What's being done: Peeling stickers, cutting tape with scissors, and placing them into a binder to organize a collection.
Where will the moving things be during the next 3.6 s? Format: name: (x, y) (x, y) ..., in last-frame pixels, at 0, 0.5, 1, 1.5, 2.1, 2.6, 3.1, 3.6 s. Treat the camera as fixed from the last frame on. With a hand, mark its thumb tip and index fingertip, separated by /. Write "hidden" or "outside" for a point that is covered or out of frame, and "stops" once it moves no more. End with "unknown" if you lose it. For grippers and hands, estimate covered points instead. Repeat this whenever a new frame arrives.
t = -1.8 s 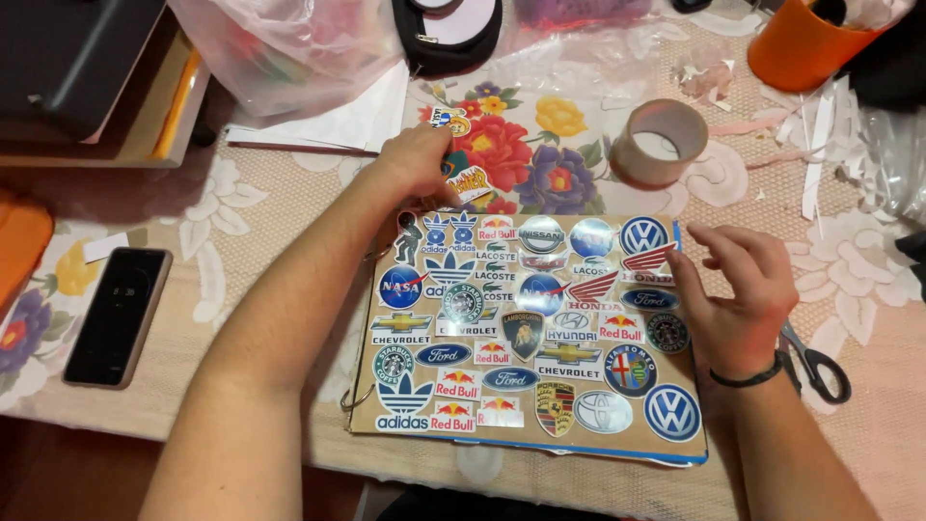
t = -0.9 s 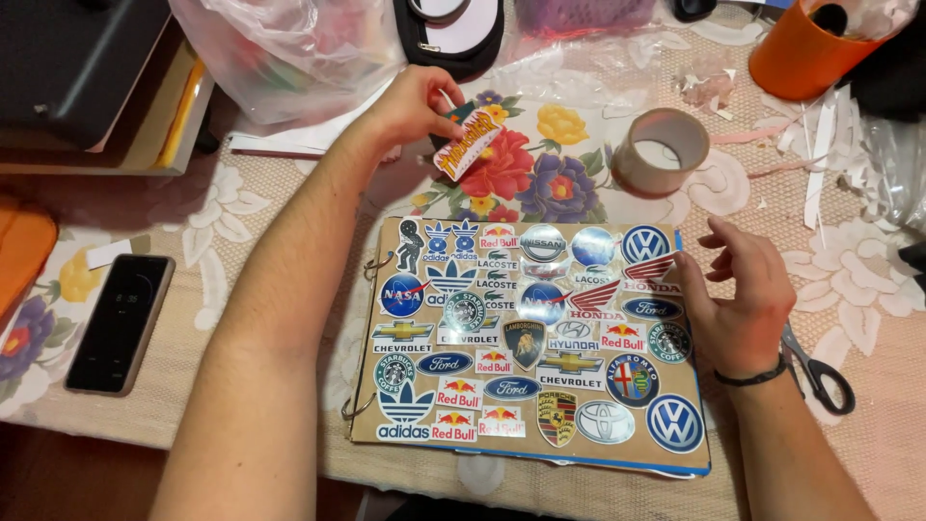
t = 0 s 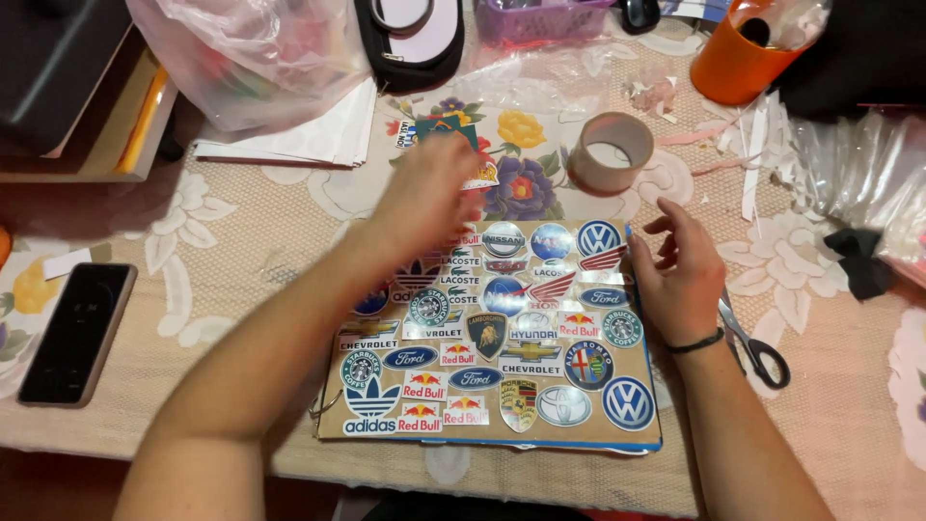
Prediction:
brown ring binder sticker album: (489, 330) (489, 330) (486, 339) (484, 364) (470, 355) (429, 337) (428, 325) (416, 329)
left hand: (478, 204)/(480, 166) (556, 446)/(561, 416) (566, 447)/(558, 407) (540, 446)/(545, 475) outside outside outside (56, 410)/(35, 380)
right hand: (637, 235)/(664, 201) (644, 237)/(654, 202) (606, 253)/(667, 191) (643, 228)/(680, 199) (646, 234)/(703, 191) (345, 275)/(337, 209) (315, 242)/(306, 217) (368, 139)/(383, 68)

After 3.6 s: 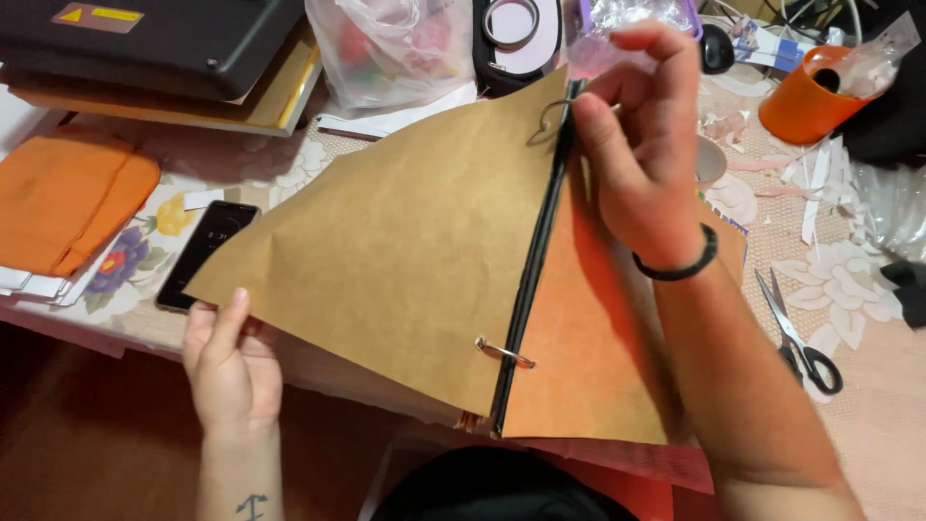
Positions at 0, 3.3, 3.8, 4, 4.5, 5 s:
brown ring binder sticker album: (535, 275) (833, 319) (585, 266) (582, 298) (587, 295) (634, 264)
left hand: (242, 295)/(226, 270) (722, 190)/(755, 92) (691, 233)/(702, 178) (707, 234)/(707, 195) (654, 252)/(645, 241) (456, 246)/(450, 256)

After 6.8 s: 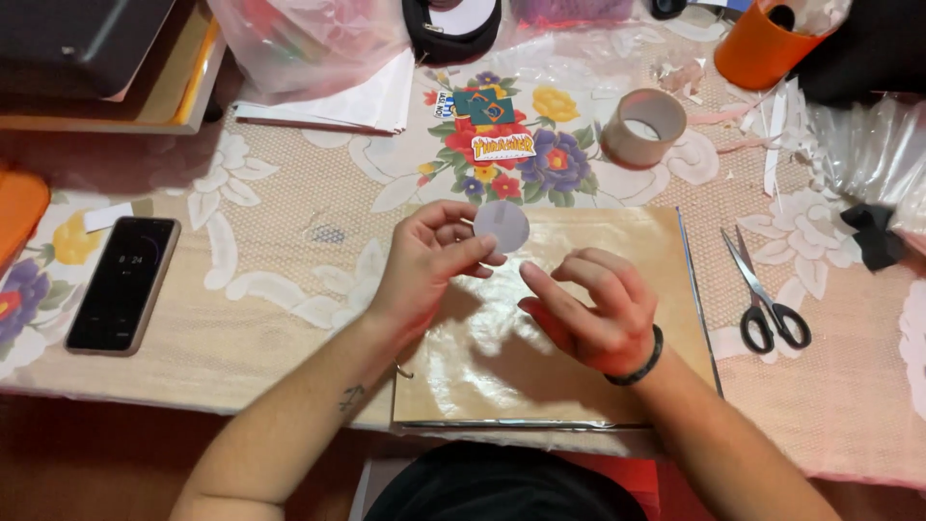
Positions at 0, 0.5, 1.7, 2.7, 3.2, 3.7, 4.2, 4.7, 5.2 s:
round Starbucks sticker: (501, 227) (502, 242) (503, 252) (426, 220) (424, 224) (418, 222) (414, 222) (450, 228) (450, 228)
roll of clear packing tape: (644, 126) (644, 126) (644, 126) (644, 126) (644, 126) (644, 126) (644, 126) (636, 124) (601, 152)
left hand: (494, 241)/(484, 221) (504, 265)/(500, 261) (511, 272)/(511, 259) (432, 299)/(425, 185) (429, 295)/(430, 204) (431, 294)/(431, 207) (430, 295)/(440, 209) (429, 289)/(443, 258) (518, 175)/(527, 152)
right hand: (525, 302)/(527, 273) (517, 289)/(512, 263) (577, 277)/(556, 233) (460, 217)/(461, 198) (457, 225)/(461, 206) (455, 226)/(458, 206) (442, 231)/(455, 197) (626, 161)/(633, 132) (614, 212)/(620, 180)

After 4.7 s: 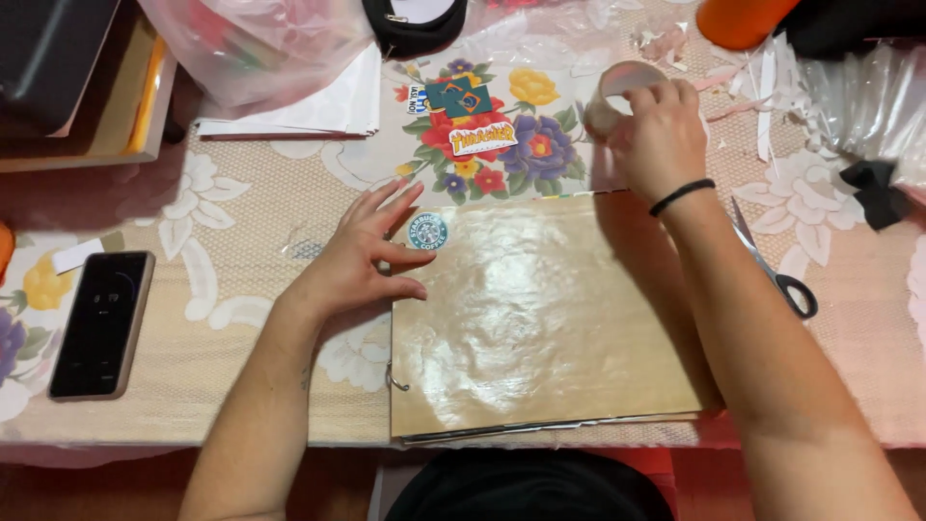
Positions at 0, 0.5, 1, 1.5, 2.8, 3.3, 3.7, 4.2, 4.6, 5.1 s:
roll of clear packing tape: (625, 98) (592, 138) (656, 125) (673, 139) (660, 151) (656, 158) (656, 150) (656, 150) (646, 151) (646, 151)
left hand: (424, 296)/(435, 261) (504, 175)/(511, 148) (600, 204)/(625, 172) (607, 213)/(601, 200) (580, 195)/(586, 174) (570, 195)/(572, 202) (587, 198)/(595, 150) (584, 176)/(576, 189) (580, 188)/(581, 149) (582, 167)/(582, 165)
right hand: (618, 139)/(623, 107) (612, 201)/(615, 166) (625, 208)/(627, 203) (636, 229)/(642, 216) (634, 241)/(635, 226) (628, 244)/(631, 232) (623, 240)/(633, 215) (616, 232)/(621, 210) (613, 235)/(617, 216) (608, 233)/(615, 213)

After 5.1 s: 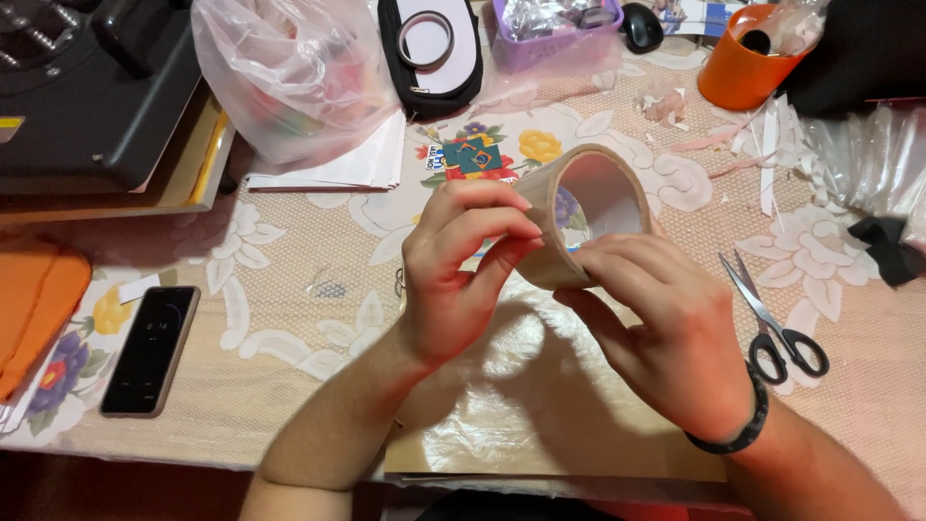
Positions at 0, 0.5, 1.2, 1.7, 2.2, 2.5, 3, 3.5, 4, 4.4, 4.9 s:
roll of clear packing tape: (582, 217) (601, 193) (626, 191) stops
purple plastic basket: (556, 26) (556, 26) (556, 26) (556, 26) (550, 20) (552, 19) outside (556, 308) (547, 331) stops
small box of staples: hidden hidden hidden hidden hidden hidden hidden (530, 261) (510, 291) (517, 282) (517, 282)
small clear bag with grey contents: hidden hidden hidden hidden hidden hidden hidden (652, 281) (630, 302) stops
left hand: (532, 229)/(531, 227) (497, 222)/(482, 184) (379, 221)/(372, 205) (382, 223)/(376, 203) (384, 227)/(377, 206) (385, 227)/(378, 206) (385, 228)/(378, 207) (377, 259)/(378, 257) (487, 338)/(494, 328) (593, 400)/(618, 393) (559, 379)/(558, 378)
right hand: (563, 286)/(567, 268) (596, 236)/(607, 226) (560, 53)/(569, 26) (541, 50)/(529, 38) (554, 33)/(553, 41) (564, 39)/(562, 28) outside (652, 329)/(653, 332) (632, 350)/(634, 353) (675, 315)/(677, 276) (667, 324)/(637, 311)

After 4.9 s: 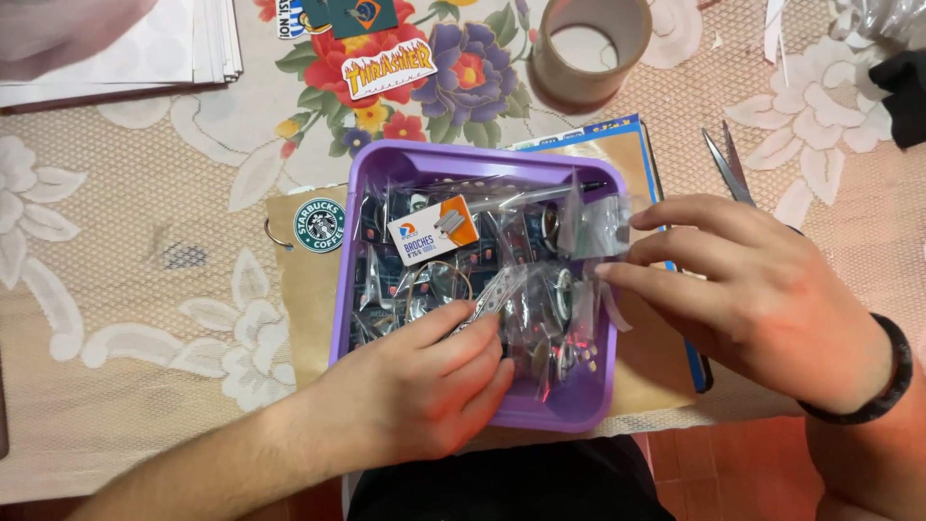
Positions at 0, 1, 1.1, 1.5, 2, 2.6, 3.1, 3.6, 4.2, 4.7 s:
small box of staples: (433, 230) (417, 273) (427, 292) (429, 310) (438, 321) (449, 318) hidden hidden (449, 268) (438, 267)
small clear bag with grey contents: (600, 226) (600, 226) (600, 226) (600, 226) (600, 226) (600, 226) (605, 232) (603, 229) (591, 244) (602, 237)
left hand: (502, 375)/(502, 365) (253, 245)/(250, 238) (252, 250)/(254, 245) (268, 255)/(275, 253) (271, 257)/(278, 251) (338, 335)/(350, 298) (531, 409)/(534, 344) (515, 324)/(539, 277) (430, 324)/(461, 296) (418, 305)/(445, 282)
right hand: (647, 284)/(604, 265) (468, 271)/(428, 242) (494, 302)/(437, 273) (435, 301)/(432, 231) (448, 322)/(447, 263) (676, 246)/(654, 235) (655, 291)/(611, 266) (549, 360)/(545, 354) (562, 412)/(573, 387) (522, 372)/(540, 370)

